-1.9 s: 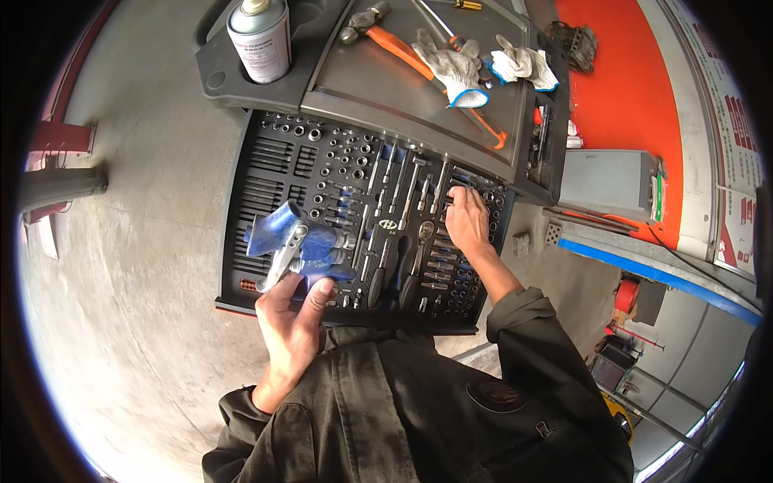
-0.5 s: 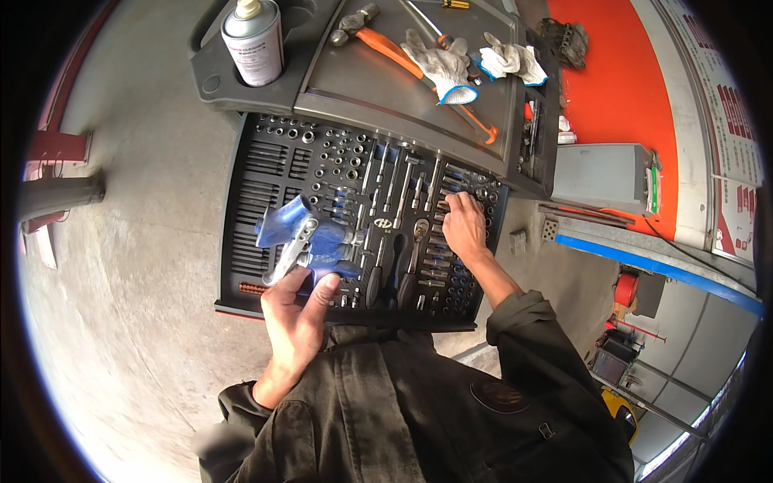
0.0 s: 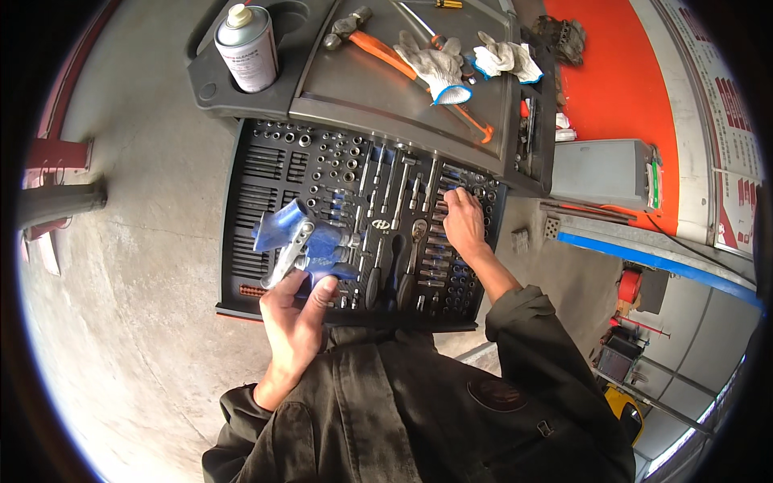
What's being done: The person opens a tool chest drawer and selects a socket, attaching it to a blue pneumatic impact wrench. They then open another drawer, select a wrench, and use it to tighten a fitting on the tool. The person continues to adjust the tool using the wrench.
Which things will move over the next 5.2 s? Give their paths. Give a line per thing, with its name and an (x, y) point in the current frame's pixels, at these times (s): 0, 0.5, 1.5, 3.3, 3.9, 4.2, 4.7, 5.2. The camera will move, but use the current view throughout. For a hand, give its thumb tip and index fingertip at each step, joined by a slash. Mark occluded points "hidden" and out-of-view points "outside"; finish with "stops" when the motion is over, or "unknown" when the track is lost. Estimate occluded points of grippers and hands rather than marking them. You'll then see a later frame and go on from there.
blue pneumatic spray gun: (316, 245) (309, 244) (309, 244) (321, 248) (333, 256) (331, 264) stops
chrome deep socket: hidden (455, 197) (452, 216) (380, 251) (392, 255) stops
left hand: (333, 280)/(330, 287) (325, 278)/(323, 286) (325, 280)/(324, 286) (333, 289)/(333, 292) (339, 298)/(327, 291) (339, 303)/(325, 290) stops
right hand: (454, 213)/(448, 201) (457, 213)/(450, 204) (442, 222)/(448, 214) (370, 266)/(372, 235) (379, 272)/(377, 236) (391, 275)/(379, 238) (387, 275)/(389, 238) (386, 275)/(389, 239)

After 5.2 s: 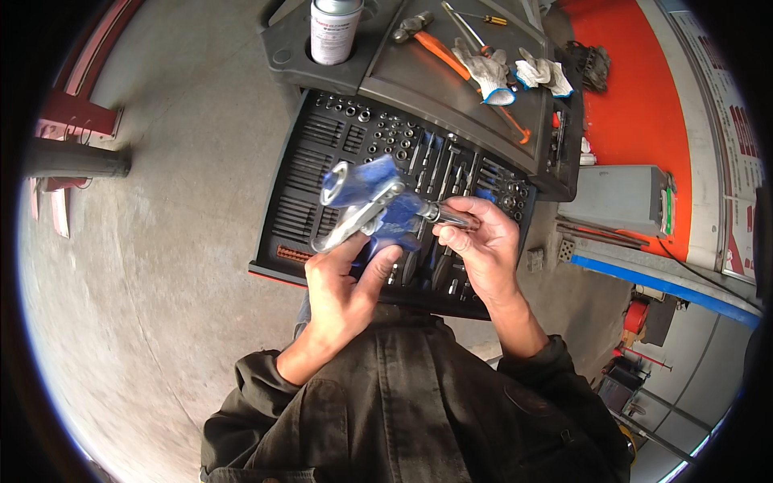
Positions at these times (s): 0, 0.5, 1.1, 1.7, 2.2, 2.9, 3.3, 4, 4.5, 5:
blue pneumatic spray gun: (394, 210) (368, 207) (374, 213) (392, 223) (391, 220) (362, 200) (302, 207) (260, 242) (208, 233) (198, 287)
chrome deep socket: (452, 217) (473, 205) (464, 214) (458, 233) (453, 234) (450, 243) (496, 213) hidden hidden hidden
left hand: (396, 250)/(385, 238) (379, 245)/(374, 255) (386, 253)/(378, 259) (393, 261)/(384, 268) (399, 260)/(387, 265) (378, 238)/(378, 247) (315, 234)/(322, 250) (277, 265)/(288, 271) (223, 252)/(242, 251) (216, 306)/(230, 296)
right hand: (442, 230)/(446, 199) (494, 199)/(455, 200) (469, 224)/(459, 208) (438, 246)/(451, 218) (434, 244)/(449, 222) (436, 243)/(453, 230) (489, 217)/(496, 206) (476, 198)/(478, 195) (432, 309)/(428, 314) (429, 305)/(429, 309)

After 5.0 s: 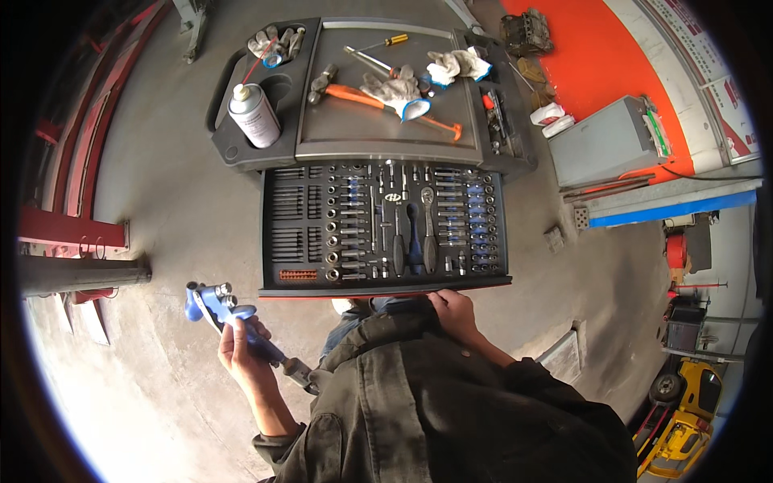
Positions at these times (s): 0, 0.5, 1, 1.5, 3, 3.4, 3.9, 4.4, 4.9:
blue pneumatic spray gun: (217, 307) (268, 406) (295, 412) (300, 384) (300, 376) (300, 371) (307, 374) stops
tool drawer of small sockets: (384, 221) (381, 237) (382, 198) (365, 185) stops
tool drawer of large ratchets: hidden hidden (376, 200) (376, 200) (361, 236) (363, 251) (359, 219) (352, 192) (352, 192)
left hand: (233, 318)/(245, 312) (283, 411)/(288, 401) (311, 413)/(317, 406) (315, 391)/(321, 389) (313, 385)/(318, 384) (314, 380)/(319, 377) (320, 380)/(326, 387) stops
right hand: (432, 296)/(435, 300) (426, 285)/(424, 275) (421, 223)/(424, 205) (393, 221)/(395, 214) (375, 277)/(374, 274) (374, 307)/(373, 305) (377, 242)/(375, 239) (377, 223)/(381, 212) (370, 229)/(376, 215)

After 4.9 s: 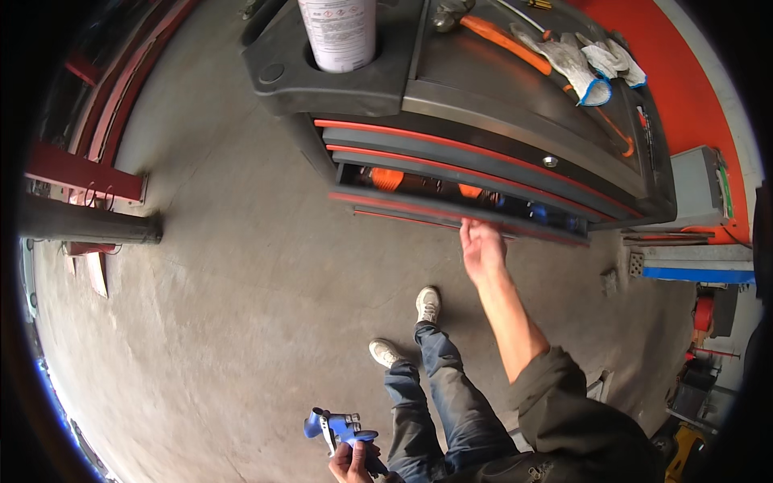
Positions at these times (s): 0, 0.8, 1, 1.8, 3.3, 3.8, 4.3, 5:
blue pneumatic spray gun: (341, 429) (336, 431) (343, 424) (357, 365) (351, 335) (374, 344) (373, 347) (363, 359)
tool drawer of wrenches: (461, 205) (448, 277) (443, 264) stops
offset double ring wrench: hidden (390, 251) (390, 251) (390, 251) (425, 269) (433, 274) (428, 281) (408, 229)
left hand: (359, 440)/(367, 448) (356, 444)/(362, 451) (361, 437)/(368, 442) (375, 380)/(385, 382) (371, 353)/(381, 352) (390, 366)/(403, 365) (384, 370)/(398, 370) (376, 379)/(389, 382)
right hand: (469, 229)/(480, 211) (438, 386)/(436, 380) (452, 388)/(448, 386) (447, 278)/(441, 272) (436, 303)/(429, 310) (419, 291)/(415, 291) (423, 309)/(417, 303) (442, 236)/(450, 230)

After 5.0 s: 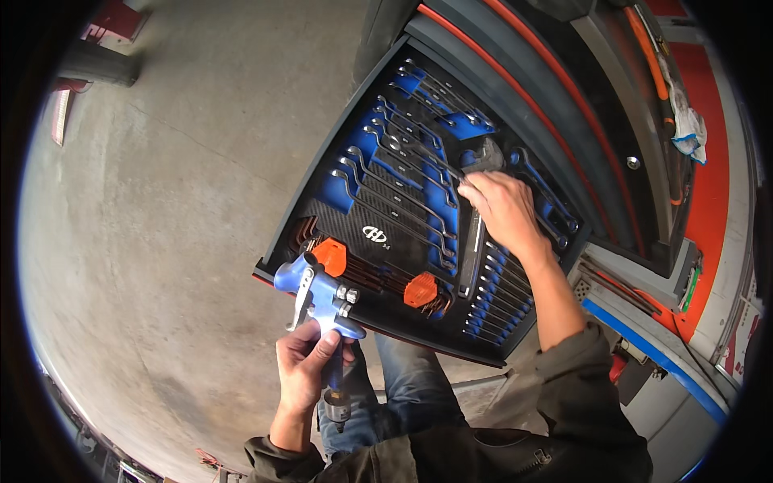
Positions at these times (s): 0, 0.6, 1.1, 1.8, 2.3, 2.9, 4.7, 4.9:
offset double ring wrench: (432, 164) (400, 170) stops
offset double ring wrench: (400, 185) (400, 185) (400, 185) (407, 222) (413, 217) (437, 271) (446, 278) (434, 265)
left hand: (336, 330)/(346, 334) (335, 334)/(345, 336) (333, 335)/(343, 339) (330, 332)/(340, 339) (334, 330)/(347, 336) (344, 339)/(358, 342) (340, 343)/(355, 347) (333, 346)/(346, 349)
right hand: (463, 190)/(473, 187) (426, 192)/(428, 184) (436, 199)/(434, 193) (426, 256)/(430, 253) (399, 263)/(396, 259) (423, 291)/(409, 279) (437, 297)/(423, 294) (452, 290)/(442, 286)

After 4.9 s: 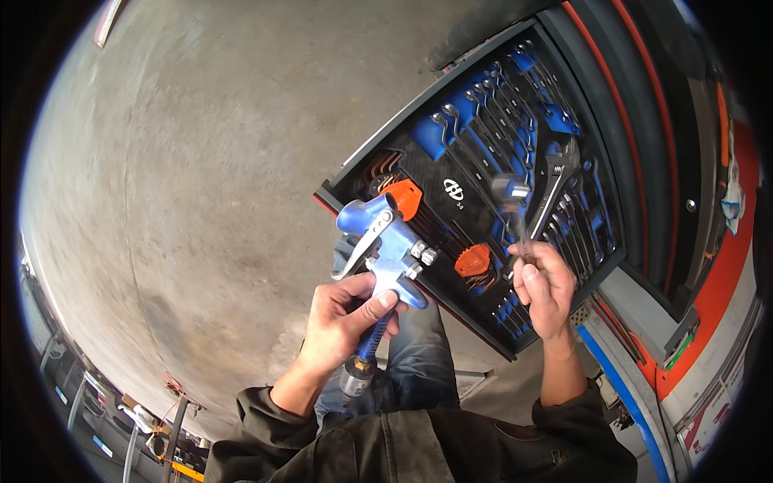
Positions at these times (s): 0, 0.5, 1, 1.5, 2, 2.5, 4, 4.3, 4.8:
blue pneumatic spray gun: (394, 249) (397, 257) (391, 256) (390, 259) (379, 260) (380, 257) (399, 242) (430, 233) (436, 232)
offset double ring wrench: (521, 235) (495, 267) (495, 281) (485, 283) (523, 208) (492, 156) (487, 151) stops
left hand: (395, 293)/(402, 300) (392, 299)/(399, 311) (387, 297)/(397, 307) (383, 295)/(395, 308) (372, 296)/(386, 308) (373, 297)/(385, 307) (391, 275)/(399, 288) (436, 267)/(437, 276) (444, 263)/(447, 270)
right hand: (523, 266)/(511, 259) (503, 273)/(511, 264) (503, 291)/(507, 281) (495, 292)/(496, 289) (524, 227)/(517, 222) (492, 170)/(497, 159) (466, 253)/(472, 235) (513, 242)/(516, 231) (496, 207)/(498, 199)

